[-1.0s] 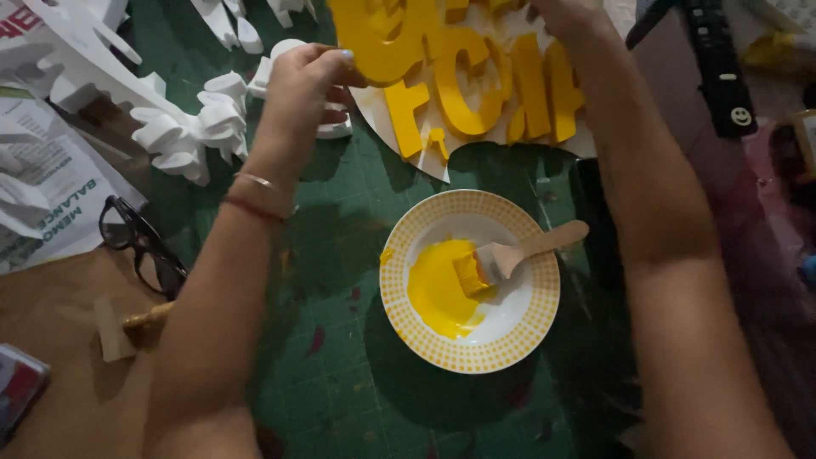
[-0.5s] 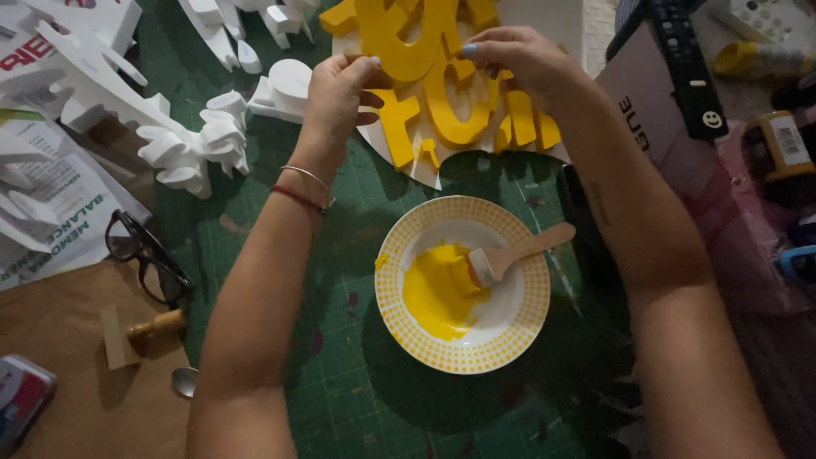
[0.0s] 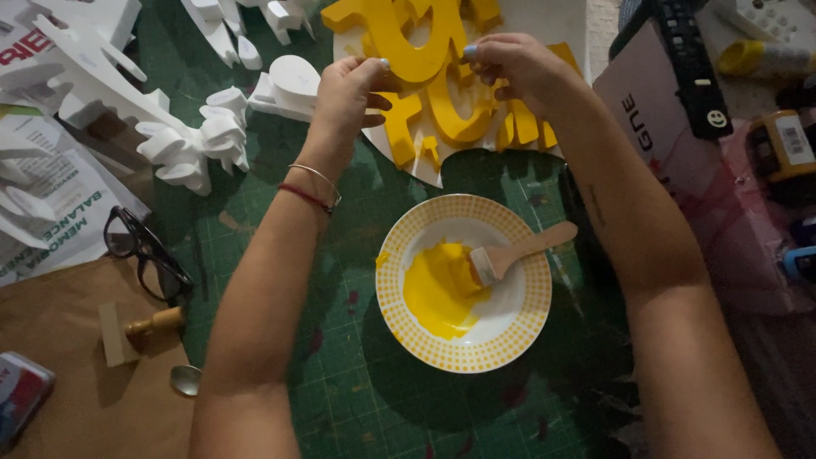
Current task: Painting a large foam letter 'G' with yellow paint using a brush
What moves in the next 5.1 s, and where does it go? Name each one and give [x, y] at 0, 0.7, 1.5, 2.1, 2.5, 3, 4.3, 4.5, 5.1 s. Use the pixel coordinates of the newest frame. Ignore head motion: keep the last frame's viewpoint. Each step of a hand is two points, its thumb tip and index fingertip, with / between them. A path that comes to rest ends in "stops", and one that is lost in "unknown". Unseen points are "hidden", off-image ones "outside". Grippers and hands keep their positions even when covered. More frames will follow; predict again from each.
large yellow foam letter G: [413, 38] [415, 98] [414, 91] [410, 89] [410, 88] [409, 87] [405, 83] [406, 84] [407, 76]
wooden-handled paintbrush: [510, 256] [503, 255] [498, 108] [501, 112] [504, 138] [471, 96] [469, 91] [482, 83] [511, 75]
left hand: [379, 65]/[391, 68] [373, 109]/[386, 111] [387, 122]/[390, 113] [385, 119]/[387, 110] [382, 120]/[379, 108] [391, 127]/[382, 119] [392, 130]/[388, 119] [390, 129]/[385, 118] [385, 126]/[378, 113]
right hand: [471, 59]/[468, 64] [524, 257]/[518, 233] [527, 108]/[541, 129] [524, 125]/[542, 136] [534, 132]/[555, 156] [497, 89]/[494, 99] [493, 96]/[498, 91] [507, 93]/[513, 85] [535, 105]/[542, 64]

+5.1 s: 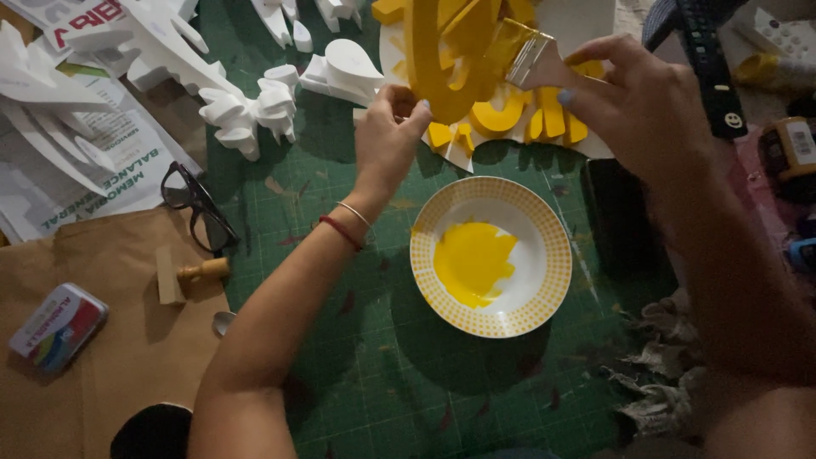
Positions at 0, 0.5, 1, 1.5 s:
wooden-handled paintbrush: [549, 66] [521, 44] [505, 132] [516, 88]
right hand: [571, 94]/[580, 57] [533, 57]/[543, 49] [519, 131]/[532, 139] [533, 96]/[541, 106]

